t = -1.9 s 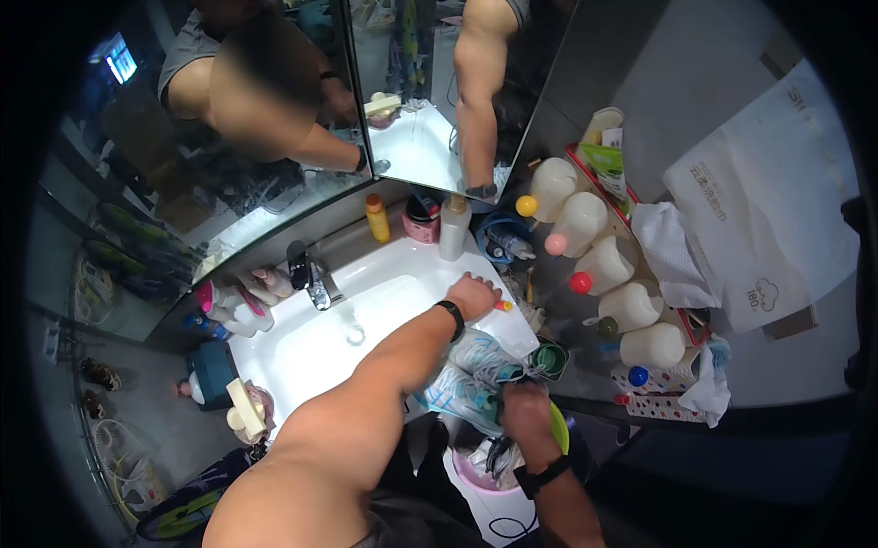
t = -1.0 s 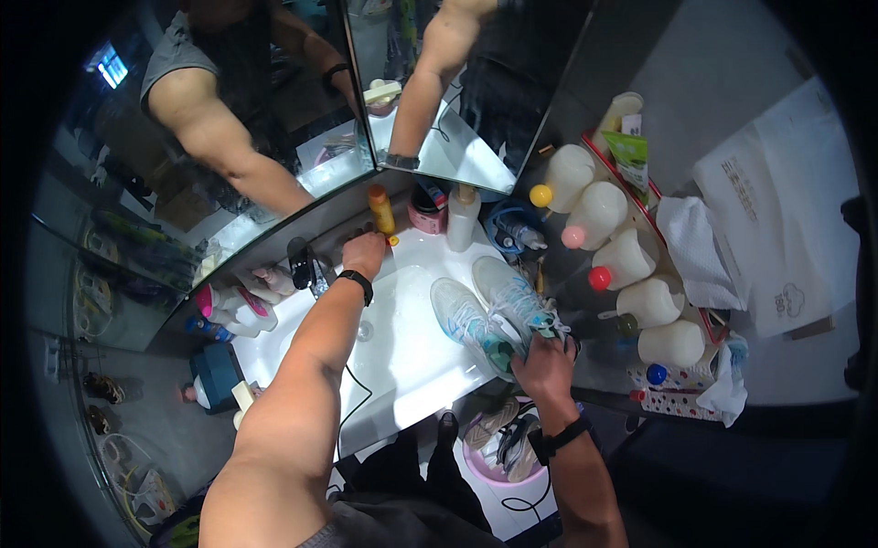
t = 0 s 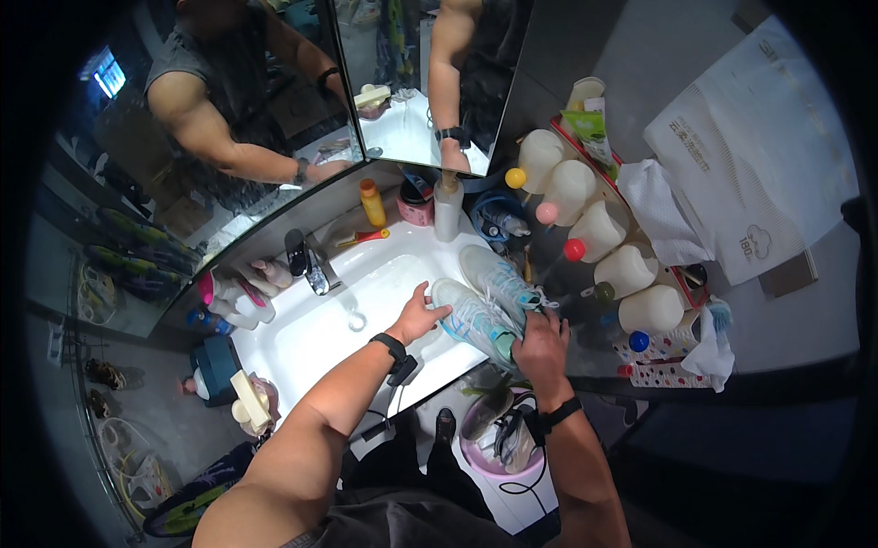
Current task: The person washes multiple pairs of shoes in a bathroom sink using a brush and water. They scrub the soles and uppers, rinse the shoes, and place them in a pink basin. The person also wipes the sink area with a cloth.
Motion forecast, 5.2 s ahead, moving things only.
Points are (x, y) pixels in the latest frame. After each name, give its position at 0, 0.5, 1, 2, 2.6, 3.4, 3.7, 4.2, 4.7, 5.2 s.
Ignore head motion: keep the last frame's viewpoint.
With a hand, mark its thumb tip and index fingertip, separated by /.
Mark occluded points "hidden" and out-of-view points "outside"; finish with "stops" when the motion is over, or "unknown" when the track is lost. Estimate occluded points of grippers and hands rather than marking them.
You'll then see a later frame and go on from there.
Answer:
lavender sneaker with tan sole: (516, 443) (516, 443) (520, 439) (455, 423) (367, 348) (367, 348) (367, 348) (372, 343) (352, 337) (347, 343)
lavender sneaker with tan sole: (486, 414) (486, 414) (486, 414) (486, 414) (486, 414) (498, 430) (492, 429) (416, 332) (340, 361) (322, 384)
left hand: (451, 309)/(428, 284) (449, 314)/(426, 289) (415, 366)/(415, 353) (374, 430)/(359, 399) (371, 433)/(361, 400) (370, 437)/(357, 404) (377, 433)/(361, 402) (368, 358)/(358, 342) (319, 362)/(321, 368) (328, 382)/(283, 389)
right hand: (522, 339)/(530, 315) (552, 361)/(561, 346) (524, 466)/(532, 462) (470, 444)/(478, 406) (431, 381)/(429, 377) (488, 433)/(493, 432) (510, 450)/(506, 431) (420, 357)/(428, 339) (358, 384)/(355, 360) (351, 374)/(347, 372)

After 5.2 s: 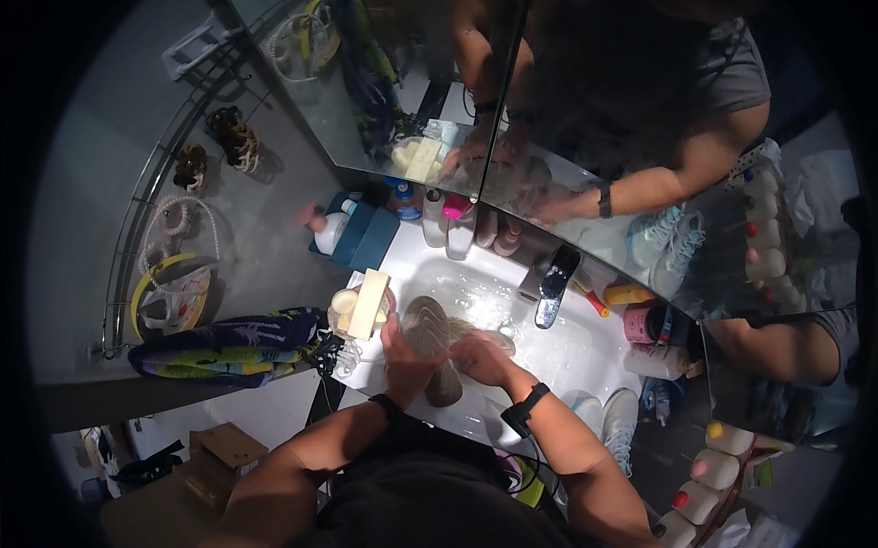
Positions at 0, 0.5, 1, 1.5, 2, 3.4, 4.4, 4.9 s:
lavender sneaker with tan sole: (487, 344) (483, 346) (522, 358) (528, 361) (528, 364) (537, 356) (530, 362) (534, 352)
lavender sneaker with tan sole: (432, 347) (431, 335) (476, 321) (480, 321) (468, 322) (468, 320) (469, 319) (482, 316)
left hand: (439, 352)/(399, 317) (453, 355)/(412, 320) (475, 346)/(453, 309) (473, 337)/(461, 320) (465, 342)/(451, 311) (461, 323)/(457, 313) (459, 328)/(454, 312) (467, 333)/(462, 307)
right hand: (461, 365)/(458, 357) (478, 373)/(504, 348) (511, 361)/(542, 360) (513, 362)/(546, 358) (512, 362)/(528, 373) (525, 362)/(532, 360) (514, 360)/(529, 364) (516, 361)/(547, 356)

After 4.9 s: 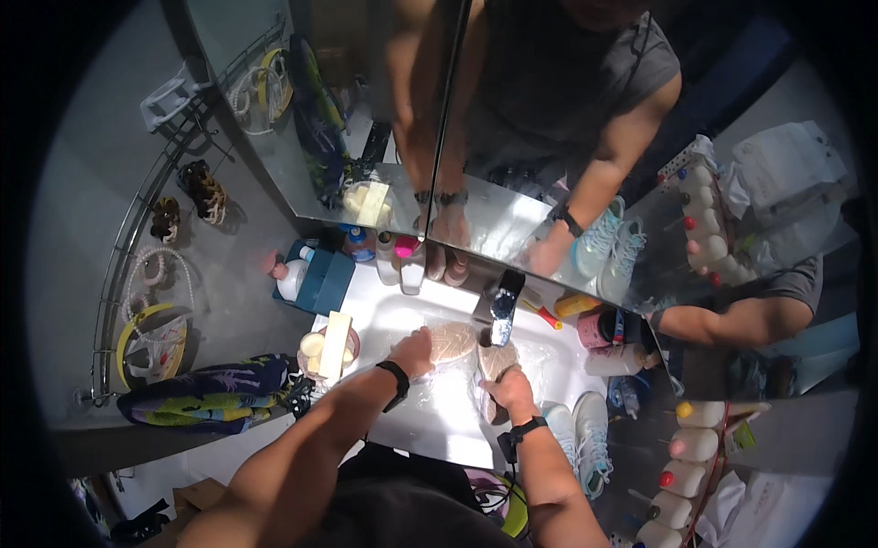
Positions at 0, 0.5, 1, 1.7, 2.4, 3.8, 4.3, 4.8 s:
lavender sneaker with tan sole: (497, 373) (485, 373) (493, 374) (486, 376) (498, 390) (500, 372) (451, 340) (442, 347)
lavender sneaker with tan sole: (442, 345) (434, 351) (433, 344) (420, 345) (417, 356) (440, 325) (423, 310) (414, 309)
left hand: (430, 363)/(422, 340) (428, 373)/(414, 342) (424, 358)/(417, 345) (412, 363)/(422, 331) (403, 369)/(430, 343) (441, 342)/(454, 327) (431, 331)/(455, 335) (413, 326)/(442, 331)
right hand: (481, 383)/(510, 375) (475, 389)/(506, 377) (484, 384)/(499, 377) (485, 401)/(510, 373) (491, 413)/(527, 386) (522, 391)/(496, 362) (468, 361)/(469, 353) (449, 368)/(468, 367)

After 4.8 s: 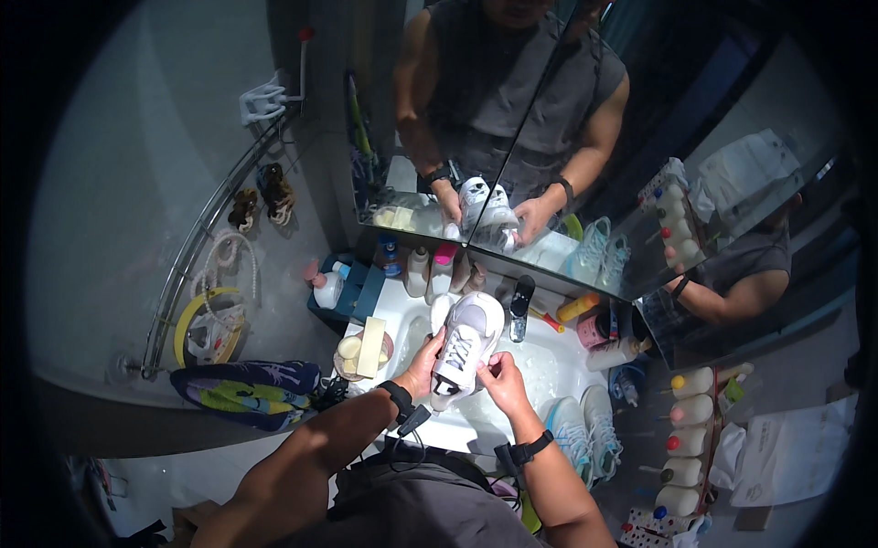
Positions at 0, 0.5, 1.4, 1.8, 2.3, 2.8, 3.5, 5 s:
lavender sneaker with tan sole: (466, 347) (480, 347) (478, 335) (472, 344) (496, 366) (531, 377) (496, 364) (488, 470)
lavender sneaker with tan sole: (440, 315) (466, 320) (520, 331) (516, 340) (536, 326) (569, 332) (547, 344) (516, 453)
left hand: (441, 329)/(464, 334) (459, 333)/(482, 344) (467, 351)/(478, 330) (459, 367)/(480, 352) (484, 393)/(523, 338) (518, 397)/(572, 351) (486, 396)/(516, 346) (480, 451)/(491, 442)
right hand: (475, 364)/(489, 364) (495, 367)/(496, 361) (492, 376)/(514, 356) (487, 388)/(507, 372) (499, 366)/(509, 355) (531, 358)/(520, 323) (505, 381)/(516, 377) (506, 486)/(519, 483)

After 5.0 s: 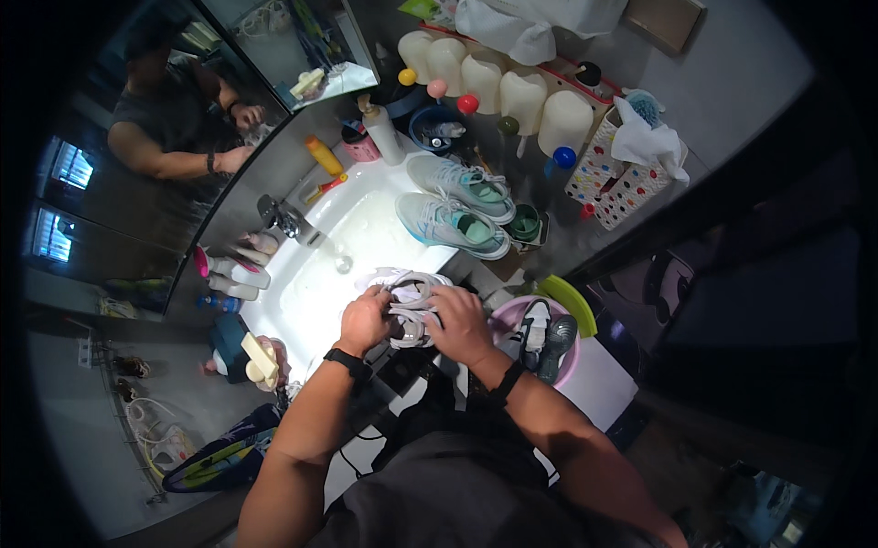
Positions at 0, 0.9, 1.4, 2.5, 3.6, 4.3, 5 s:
lavender sneaker with tan sole: (407, 325) (396, 335) (396, 337) (352, 383) (322, 397) (353, 380) (341, 392)
lavender sneaker with tan sole: (409, 288) (402, 297) (398, 293) (354, 350) (344, 383) (362, 353) (357, 357)
dark green and white sneaker: (534, 336) (538, 342) (533, 351) (361, 267) (379, 260) stops
dark green and white sneaker: (557, 347) (557, 347) hidden hidden (564, 345) (330, 299) (328, 291)
left hand: (392, 319)/(391, 304) (387, 330)/(382, 318) (391, 326)/(385, 316) (358, 387)/(348, 365) (343, 400)/(324, 396) (362, 388)/(352, 371) (357, 392)/(348, 381)
right hand: (431, 319)/(434, 304) (537, 367)/(539, 367) (547, 354)/(551, 356) (381, 275)/(377, 277) (546, 345)/(568, 355) (363, 318)/(327, 271) (431, 297)/(430, 294)

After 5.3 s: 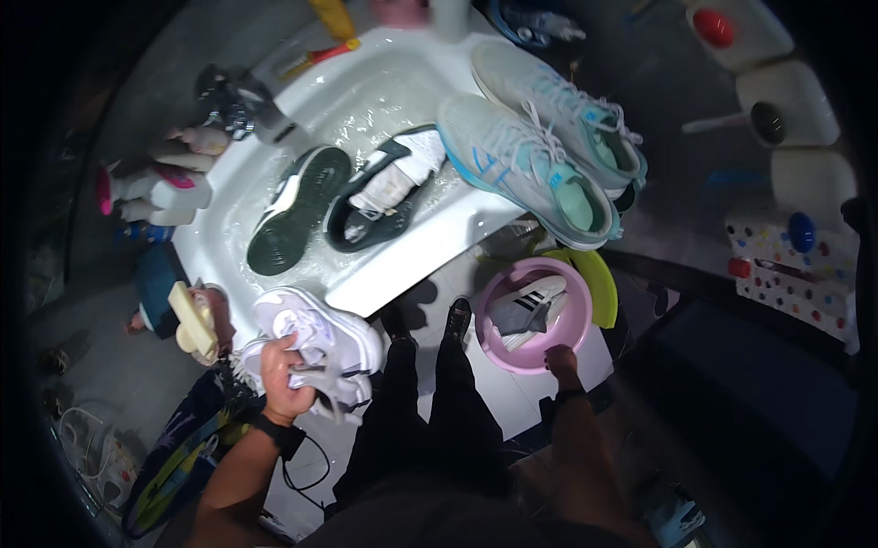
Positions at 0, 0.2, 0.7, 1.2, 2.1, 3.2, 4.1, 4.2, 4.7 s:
lavender sneaker with tan sole: (299, 379) (299, 379) (299, 376) (315, 359) (310, 374) (291, 386) (320, 365) (317, 359) (308, 373)
lavender sneaker with tan sole: (320, 333) (309, 340) (320, 330) (328, 315) (322, 322) (311, 348) (323, 316) (324, 315) (315, 326)
white sneaker with black stripes: (528, 307) (527, 307) (534, 310) (530, 355) (349, 148) stops
white sneaker with black stripes: hidden hidden (508, 342) (508, 342) (508, 342) (551, 326) (268, 244) (284, 245) (293, 257)
left hand: (307, 377)/(296, 365) (302, 377)/(287, 370) (312, 377)/(299, 365) (331, 366)/(317, 352) (317, 371)/(304, 357) (308, 387)/(286, 378) (335, 361)/(318, 343) (332, 361)/(317, 344) (304, 368)/(292, 360)
right hand: (543, 349)/(547, 353) (513, 342)/(512, 345) (528, 319)/(533, 325) (581, 357)/(588, 361) (539, 284)/(531, 289) (529, 339)/(546, 339) (317, 270)/(280, 217) (318, 267)/(297, 225) (531, 376)/(532, 382)

